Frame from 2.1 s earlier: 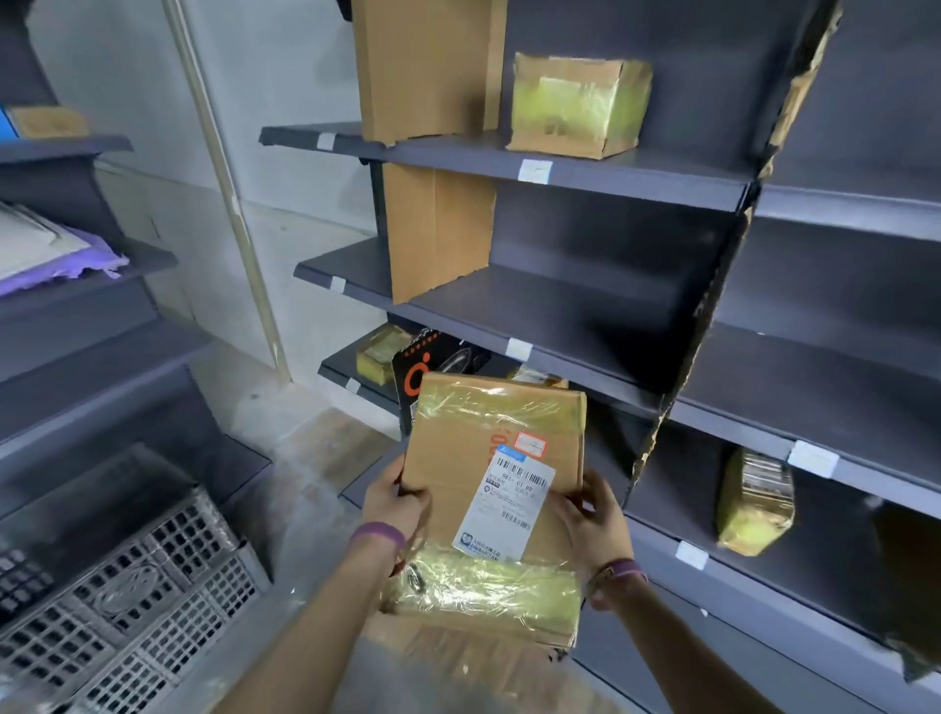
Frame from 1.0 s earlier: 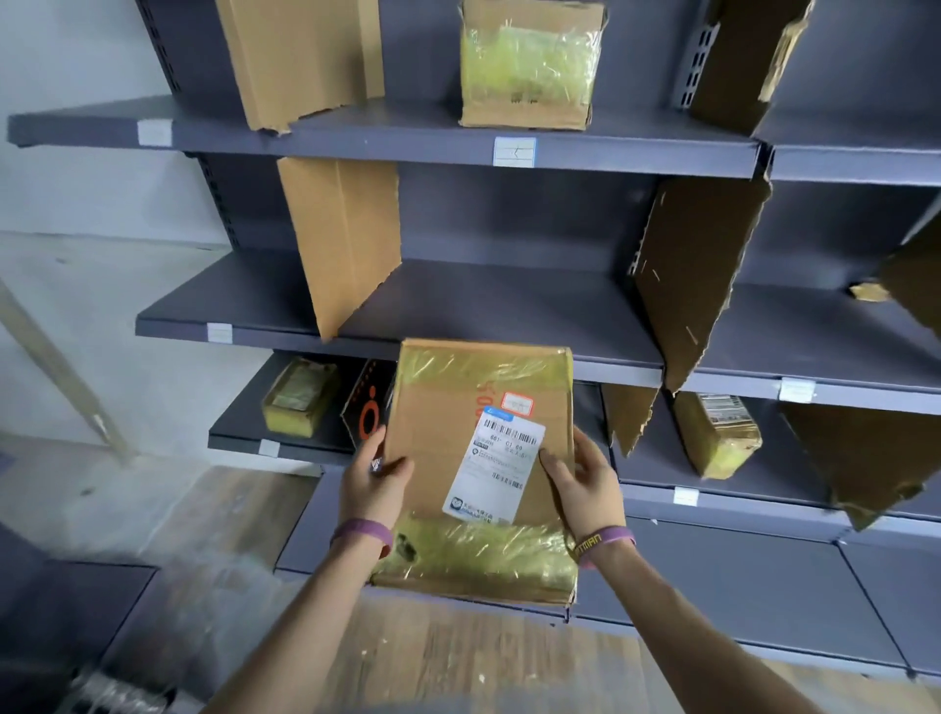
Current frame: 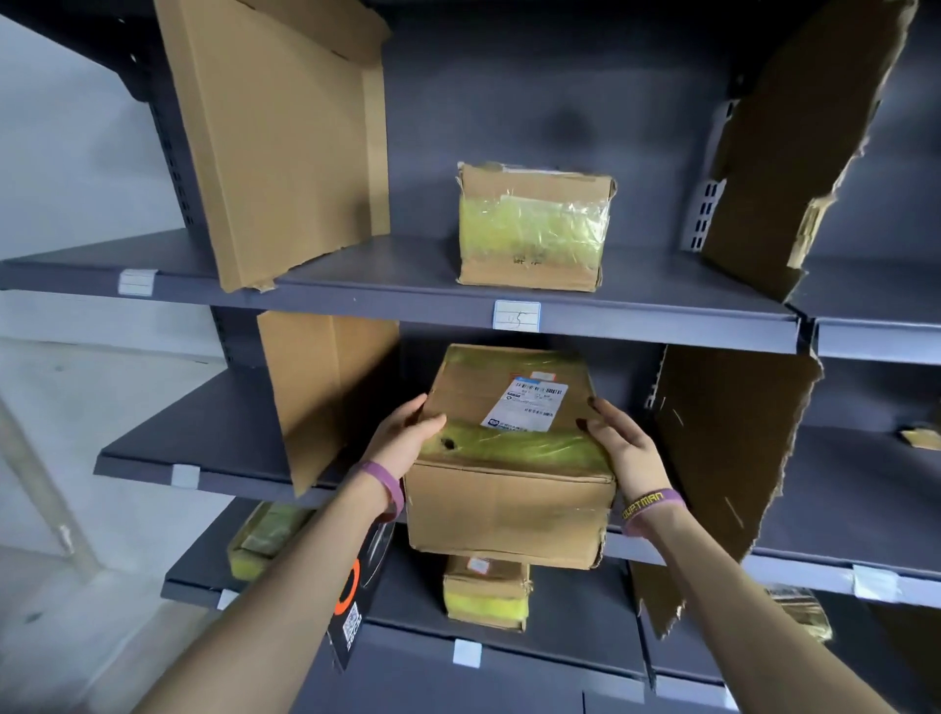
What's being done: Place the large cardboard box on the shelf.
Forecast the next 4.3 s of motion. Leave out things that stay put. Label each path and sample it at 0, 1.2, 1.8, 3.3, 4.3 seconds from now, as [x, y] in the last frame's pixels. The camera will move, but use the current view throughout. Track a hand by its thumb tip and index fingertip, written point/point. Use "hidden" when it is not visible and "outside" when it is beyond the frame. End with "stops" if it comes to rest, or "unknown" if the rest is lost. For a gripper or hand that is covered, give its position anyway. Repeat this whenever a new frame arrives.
large cardboard box with yellow tape: [510, 453] [521, 419] [525, 427] stops
medium box with wide yellow tape band: [532, 228] [532, 228] [532, 228] [547, 235] [552, 226]
left hand: [446, 415]/[428, 391] [470, 413]/[464, 384] [453, 436]/[448, 391] [503, 270]/[486, 150] [466, 306]/[455, 233]
right hand: [586, 424]/[587, 400] [557, 435]/[567, 395] [542, 468]/[563, 421] [564, 264]/[577, 153] [548, 331]/[559, 263]

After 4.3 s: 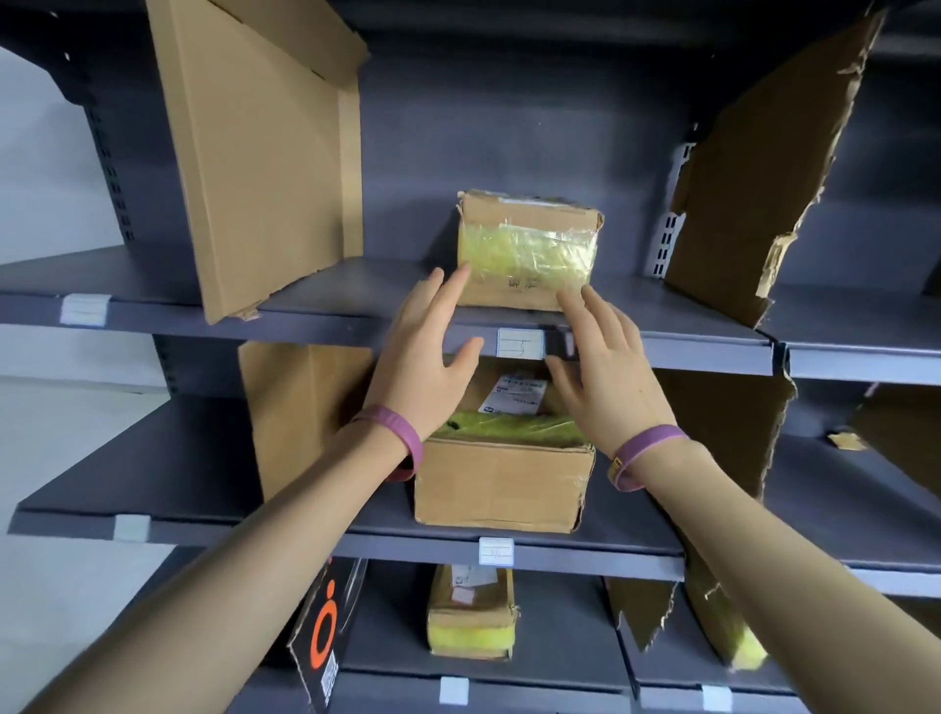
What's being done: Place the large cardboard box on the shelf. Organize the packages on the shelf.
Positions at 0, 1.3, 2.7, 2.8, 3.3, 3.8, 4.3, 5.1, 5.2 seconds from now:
left hand: [473, 335]/[462, 263] outside outside outside outside outside outside outside outside
right hand: [553, 359]/[562, 292] outside outside outside outside outside outside outside outside

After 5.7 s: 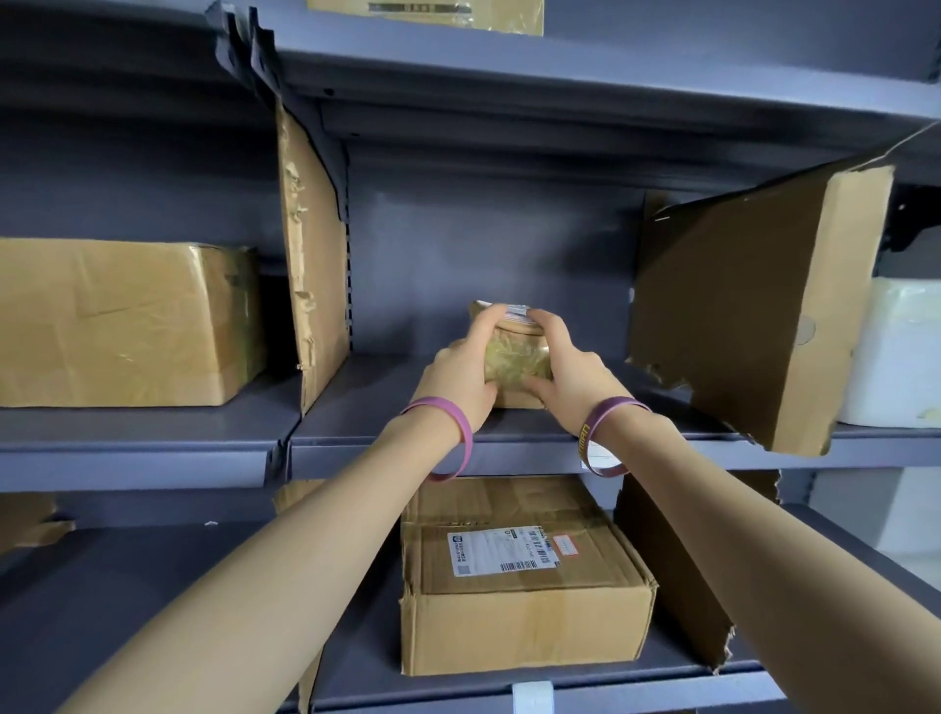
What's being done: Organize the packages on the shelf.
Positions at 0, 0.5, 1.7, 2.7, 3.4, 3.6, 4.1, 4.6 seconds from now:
white foam box: [897, 353] [897, 353] [897, 353] [783, 336] [760, 319] [760, 319] [760, 319] hidden
flat cardboard box with shipping label: [522, 574] [522, 574] [522, 574] [522, 574] [522, 574] [522, 574] [522, 574] [504, 553]
left hand: [484, 375]/[506, 302] [503, 388]/[501, 288] outside [854, 402]/[877, 372] [921, 547]/[925, 505] [801, 601]/[809, 551] [498, 617]/[495, 555] [469, 597]/[472, 554]
right hand: [529, 373]/[526, 312] [535, 382]/[551, 291] outside outside outside/[931, 491] [867, 603]/[834, 567] [627, 633]/[607, 566] [605, 609]/[586, 551]

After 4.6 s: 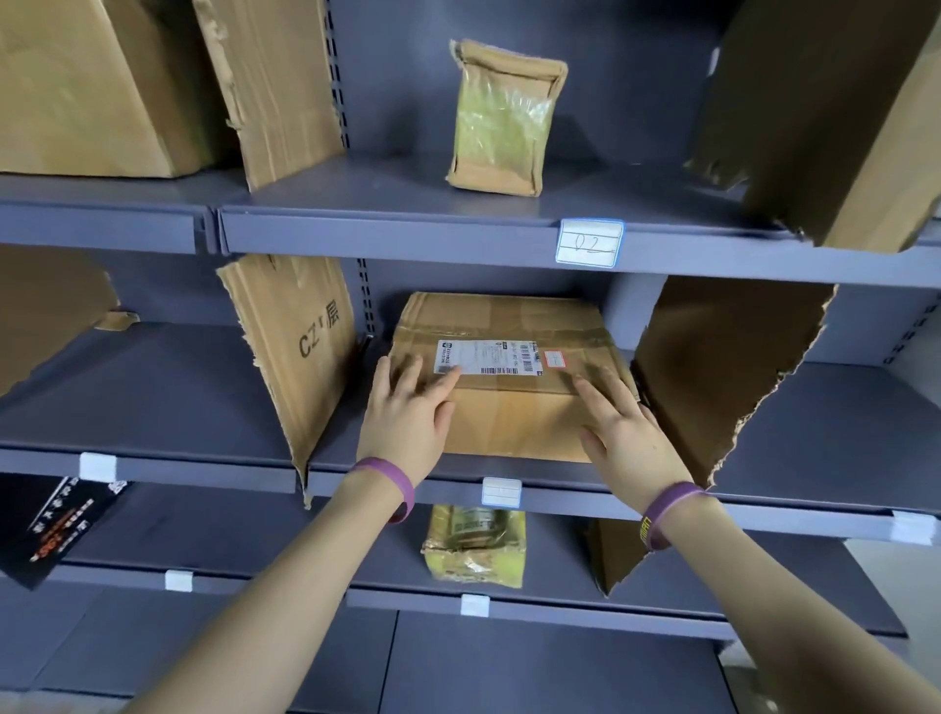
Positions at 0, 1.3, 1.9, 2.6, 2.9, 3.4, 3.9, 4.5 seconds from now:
flat cardboard box with shipping label: [507, 377] [524, 352] [524, 352] hidden hidden hidden hidden hidden
left hand: [445, 401]/[454, 364] [206, 554]/[172, 468] outside outside outside outside outside outside
right hand: [586, 429]/[577, 374] [306, 538]/[307, 442] outside outside outside outside outside outside

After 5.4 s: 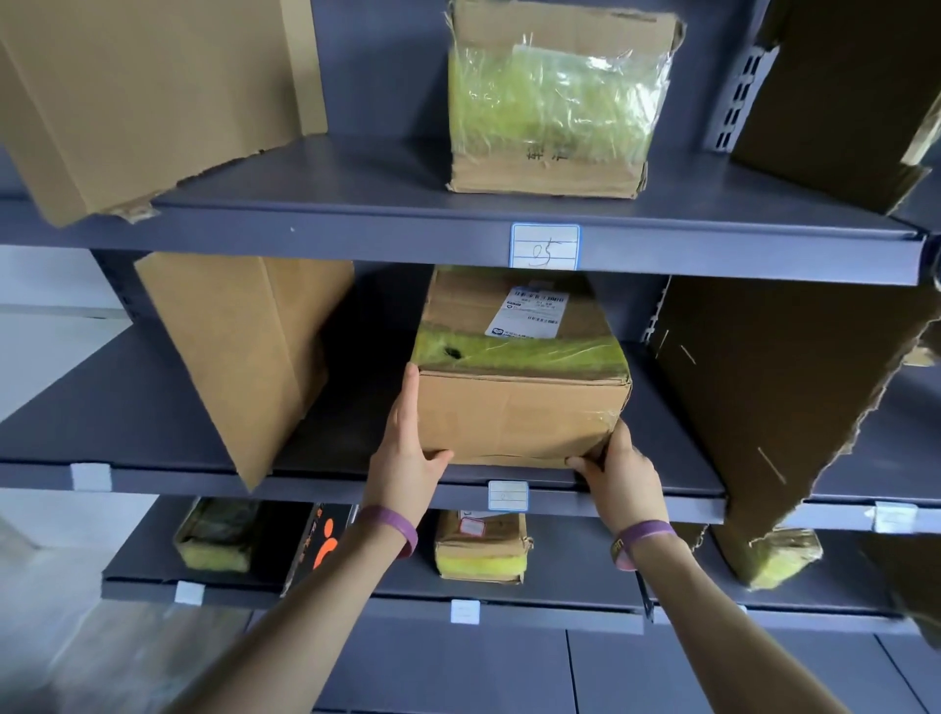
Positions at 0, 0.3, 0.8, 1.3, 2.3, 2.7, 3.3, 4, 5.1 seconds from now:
small yellow-taped package with dark top: [221, 534] [221, 534] [221, 534] [221, 534] [221, 534] [221, 534] [216, 521] [225, 513] [225, 513]
left hand: [453, 454]/[409, 367] [443, 464]/[389, 371] [434, 460]/[404, 397] [420, 598]/[388, 524] [100, 618]/[115, 558] [156, 591]/[185, 535] [180, 567]/[203, 507] [170, 592]/[186, 527] outside/[426, 650]
right hand: [575, 460]/[599, 432] [575, 473]/[609, 423] [574, 468]/[606, 451] [522, 588]/[553, 508] [142, 648]/[168, 573] [197, 610]/[220, 557] [224, 580]/[233, 519] [187, 617]/[203, 547] outside/[498, 668]

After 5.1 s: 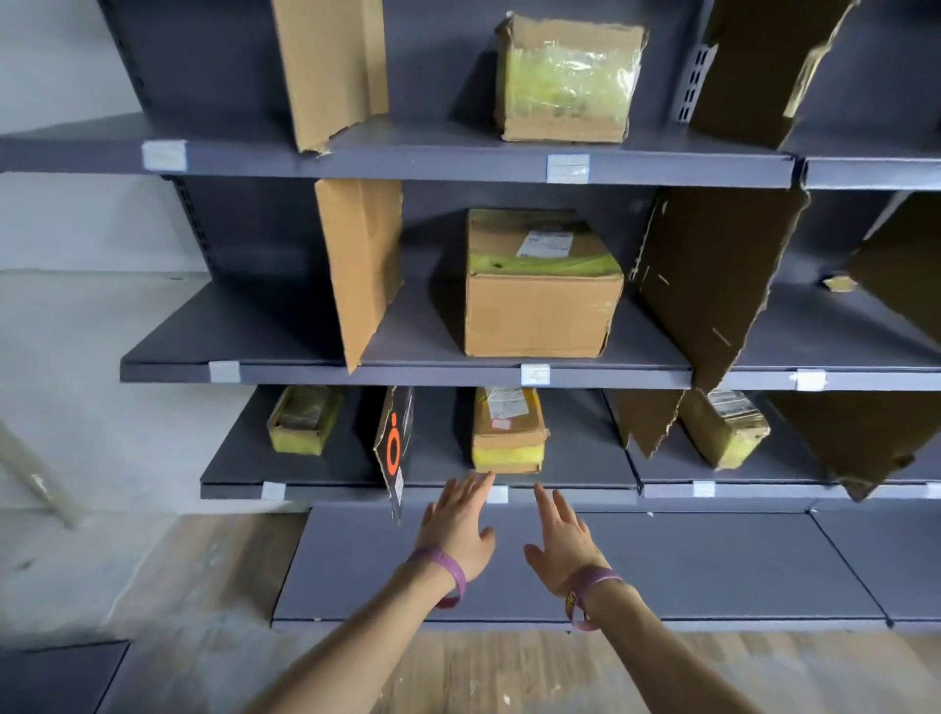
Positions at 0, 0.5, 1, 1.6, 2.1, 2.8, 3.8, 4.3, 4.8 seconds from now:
narrow yellow-taped package with barcode: [723, 427] [723, 427] [723, 427] [723, 427] [723, 427] [723, 427] [756, 434] [753, 428] [766, 420]
left hand: [486, 520]/[488, 463] [495, 474]/[491, 432] [494, 471]/[496, 432] [493, 455]/[493, 416] [569, 472]/[563, 432] [811, 516]/[793, 466] [763, 461]/[745, 420] [751, 449]/[732, 417] [819, 473]/[797, 434]
right hand: [526, 541]/[536, 480] [535, 481]/[531, 436] [537, 470]/[526, 425] [535, 455]/[524, 415] [600, 487]/[599, 439] [843, 526]/[833, 470] [787, 462]/[757, 418] [773, 453]/[748, 421] [837, 482]/[813, 440]

